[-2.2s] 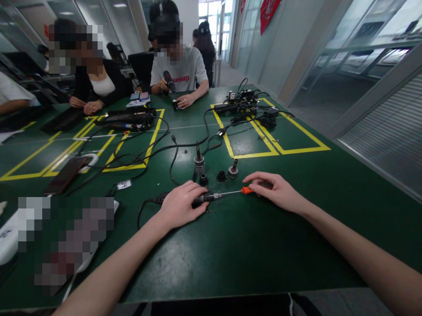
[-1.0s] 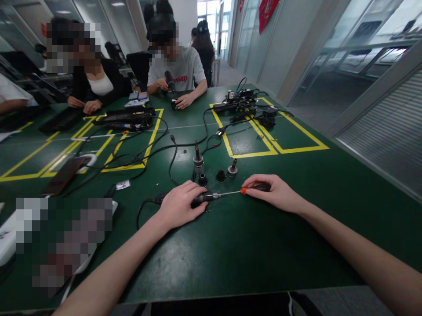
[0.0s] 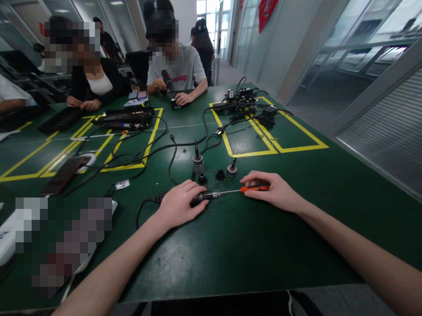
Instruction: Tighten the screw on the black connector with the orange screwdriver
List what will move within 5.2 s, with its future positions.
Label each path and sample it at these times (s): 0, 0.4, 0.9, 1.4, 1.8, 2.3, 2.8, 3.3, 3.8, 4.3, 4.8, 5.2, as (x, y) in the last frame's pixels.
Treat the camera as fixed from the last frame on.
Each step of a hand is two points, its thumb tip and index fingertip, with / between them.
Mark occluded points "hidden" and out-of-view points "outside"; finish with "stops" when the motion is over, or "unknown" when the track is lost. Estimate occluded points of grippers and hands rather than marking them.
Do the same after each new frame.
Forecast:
right hand: (242, 192)/(239, 186) (241, 192)/(237, 189) (242, 194)/(237, 191) (242, 189)/(236, 184) (244, 183)/(240, 188) (244, 187)/(243, 187) (244, 191)/(245, 183) (248, 185)/(248, 183) (246, 183)/(246, 188) (245, 181)/(247, 187) (243, 190)/(247, 187) (244, 190)/(247, 185)

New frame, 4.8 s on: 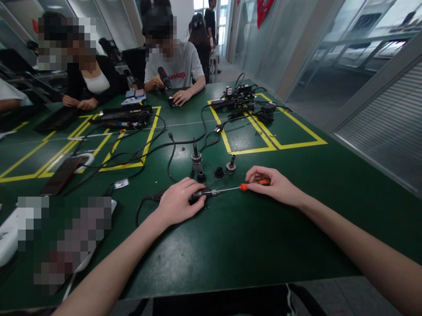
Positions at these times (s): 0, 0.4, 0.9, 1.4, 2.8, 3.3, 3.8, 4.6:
right hand: (243, 187)/(246, 184) (243, 187)/(246, 182) (246, 183)/(248, 175) (252, 188)/(263, 178) (249, 178)/(245, 183) (244, 184)/(243, 192) (244, 181)/(242, 191) (244, 181)/(243, 185)

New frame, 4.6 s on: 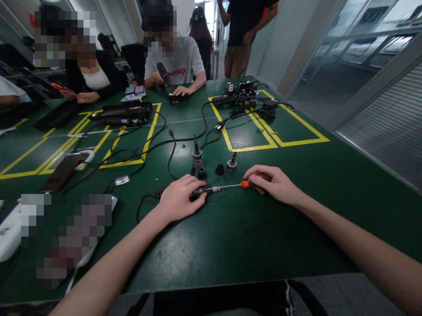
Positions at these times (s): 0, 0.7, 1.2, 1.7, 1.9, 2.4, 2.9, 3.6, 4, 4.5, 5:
right hand: (245, 178)/(243, 182) (245, 174)/(245, 181) (246, 175)/(248, 176) (245, 180)/(249, 175) (246, 172)/(249, 180) (246, 176)/(250, 176) (247, 177)/(250, 177) (245, 174)/(249, 178) (247, 170)/(249, 179) (245, 177)/(248, 176) (247, 176)/(249, 173)

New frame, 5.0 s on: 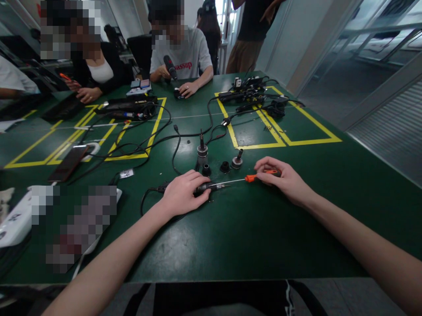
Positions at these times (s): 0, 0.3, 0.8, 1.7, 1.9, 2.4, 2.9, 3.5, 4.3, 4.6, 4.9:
right hand: (252, 174)/(254, 171) (252, 171)/(255, 177) (250, 176)/(251, 176) (251, 174)/(251, 173) (253, 167)/(252, 179) (252, 170)/(256, 175) (250, 174)/(253, 173) (260, 164)/(256, 172) (258, 177)/(262, 166) (257, 182)/(261, 171) (260, 174)/(258, 165)

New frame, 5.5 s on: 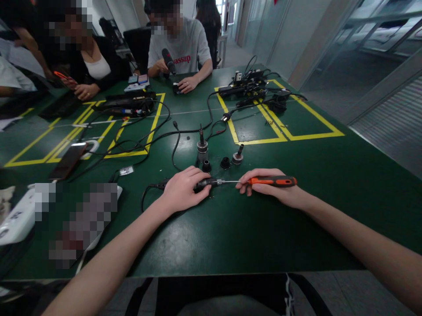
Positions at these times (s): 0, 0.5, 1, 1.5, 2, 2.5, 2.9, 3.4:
orange and black screwdriver: (255, 181) (269, 166) (238, 151) (234, 155) (231, 159) (227, 163) (226, 166) (225, 167)
left hand: (208, 186)/(211, 180) (207, 184)/(212, 175) (207, 173)/(213, 174) (209, 176)/(212, 179) (212, 176)/(210, 180) (210, 176)/(205, 183) (209, 176)/(206, 181) (210, 180)/(210, 181)
right hand: (251, 187)/(240, 185) (243, 168)/(239, 181) (212, 150)/(220, 167) (207, 154)/(220, 170) (203, 157)/(219, 172) (199, 159)/(219, 175) (198, 162)/(218, 177) (199, 163)/(218, 177)

